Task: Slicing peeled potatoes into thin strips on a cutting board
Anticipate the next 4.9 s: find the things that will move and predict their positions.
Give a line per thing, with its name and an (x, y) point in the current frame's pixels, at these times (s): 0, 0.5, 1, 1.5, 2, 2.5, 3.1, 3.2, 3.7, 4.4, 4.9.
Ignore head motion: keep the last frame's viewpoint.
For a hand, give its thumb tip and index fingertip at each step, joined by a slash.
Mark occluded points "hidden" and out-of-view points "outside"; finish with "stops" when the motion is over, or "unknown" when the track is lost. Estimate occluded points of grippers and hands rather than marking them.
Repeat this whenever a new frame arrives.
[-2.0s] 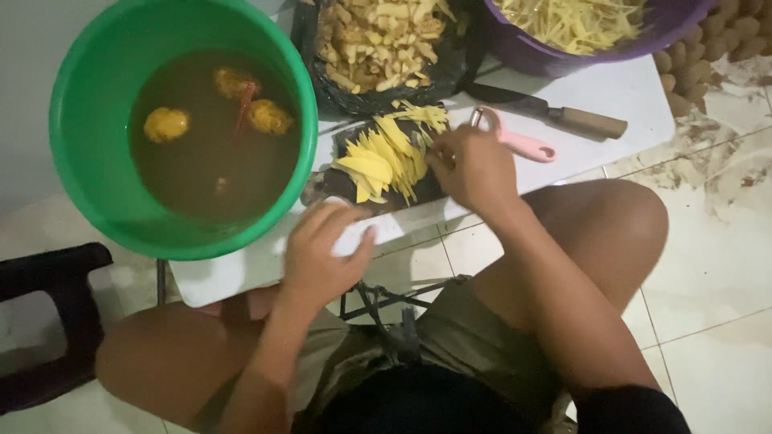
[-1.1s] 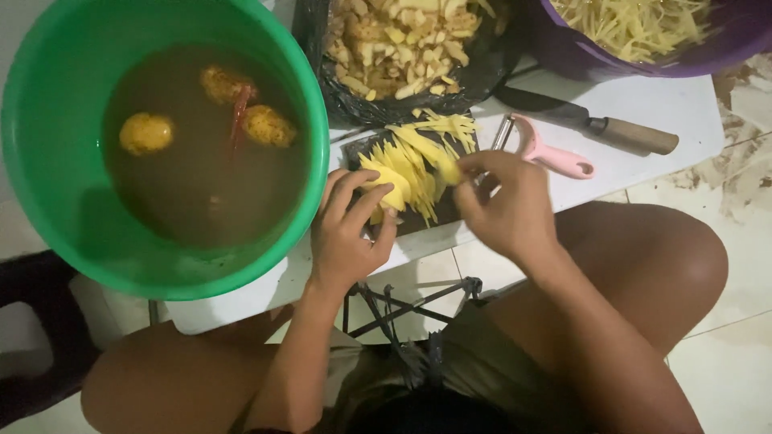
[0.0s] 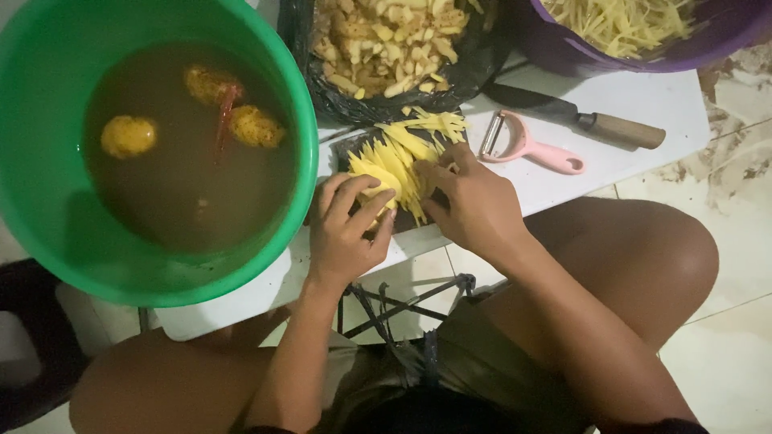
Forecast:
bunch of thin potato strips: (429, 128) (429, 128) (429, 128) (429, 128) (429, 128) (429, 128) (429, 128) (429, 128) (429, 128) (426, 128) (407, 137)
left hand: (395, 207)/(396, 194) (396, 208)/(396, 196) (390, 209)/(396, 195) (389, 208)/(395, 195) (391, 209)/(394, 197) (393, 212)/(389, 196) (382, 233)/(332, 172) (385, 235)/(328, 170) (345, 231)/(324, 169) (327, 233)/(322, 176) (329, 232)/(323, 175)
right hand: (431, 206)/(425, 173) (428, 207)/(421, 173) (431, 200)/(429, 170) (434, 183)/(434, 171) (428, 177)/(432, 172) (436, 167)/(433, 157) (393, 188)/(392, 171) (386, 181)/(388, 161) (512, 146)/(519, 127) (441, 156)/(454, 110) (406, 162)/(409, 126)

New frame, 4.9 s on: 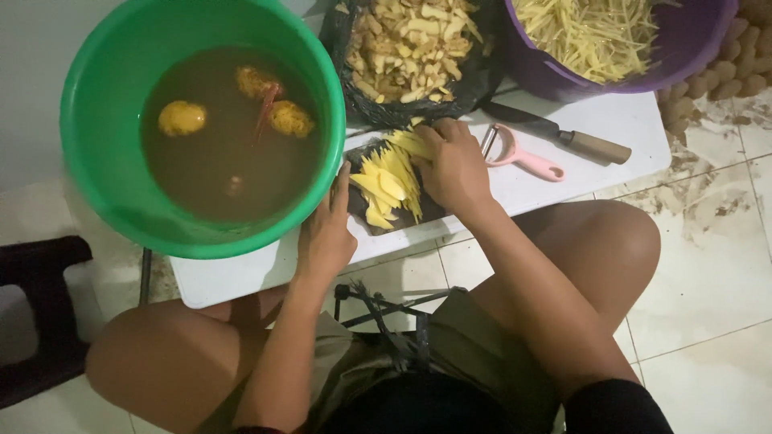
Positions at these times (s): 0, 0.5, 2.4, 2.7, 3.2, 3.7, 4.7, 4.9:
left hand: (343, 220)/(345, 165) (335, 227)/(345, 165) (345, 221)/(344, 165) (344, 220)/(345, 165) (341, 224)/(345, 166) (338, 224)/(344, 160) (354, 215)/(387, 188) (353, 214)/(387, 188)
right hand: (414, 163)/(418, 132) (419, 149)/(411, 128) outside (461, 132)/(458, 113) (428, 159)/(418, 137) (426, 156)/(423, 148) (406, 210)/(383, 156) (403, 208)/(383, 153)

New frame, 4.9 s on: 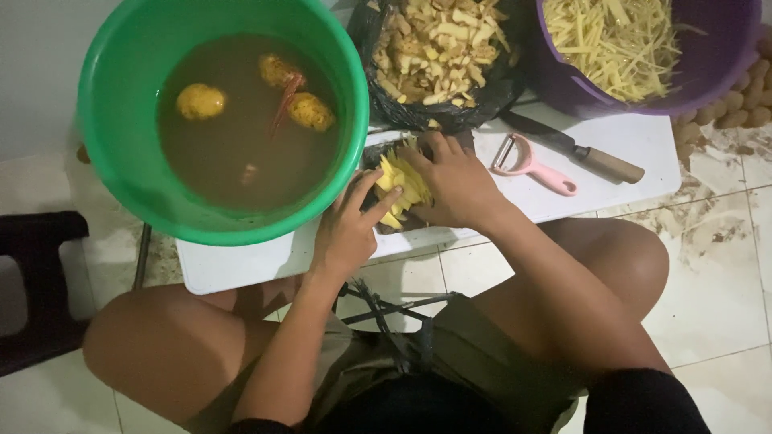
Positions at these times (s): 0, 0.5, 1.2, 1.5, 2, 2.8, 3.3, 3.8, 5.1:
bunch of thin potato strips: (414, 176) (419, 174) (429, 159) (455, 160) (469, 153) (665, 8) hidden hidden hidden
right hand: (419, 210)/(404, 153) (440, 193)/(416, 157) (433, 171)/(426, 151) (467, 169)/(451, 153) (482, 158)/(466, 143) (671, 21)/outside outside (675, 13)/outside (413, 168)/(395, 153)

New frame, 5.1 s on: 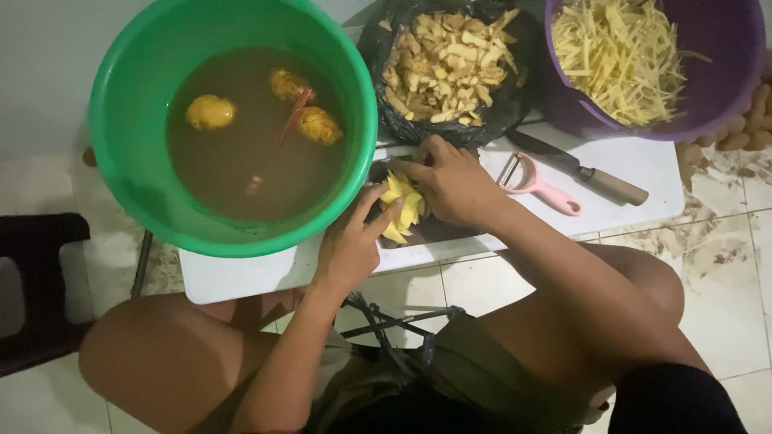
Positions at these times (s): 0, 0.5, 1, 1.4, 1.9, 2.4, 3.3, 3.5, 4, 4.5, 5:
small bunch of thin potato strips: hidden (427, 191) (424, 191) (430, 177) (428, 176) (448, 188) (434, 170) (444, 172) (572, 90) (659, 48) hidden
right hand: (420, 186)/(402, 170) (436, 178)/(422, 174) (428, 184)/(416, 183) (435, 199)/(427, 189) (433, 203)/(433, 193) (463, 186)/(462, 168) (453, 203)/(448, 172) (448, 180)/(446, 160) (575, 97)/(572, 80) (674, 24)/(678, 7) (639, 62)/(652, 34)

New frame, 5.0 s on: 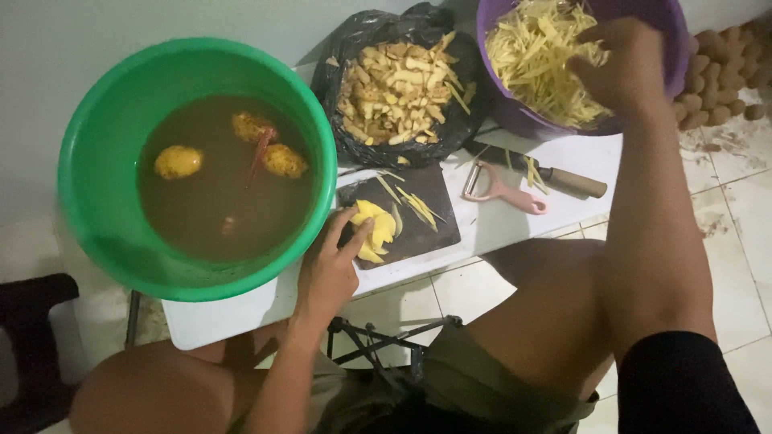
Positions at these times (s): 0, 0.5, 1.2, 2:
right hand: (577, 65)/(583, 39) (567, 51)/(571, 41) (588, 48)/(587, 40) (582, 50)/(592, 33)

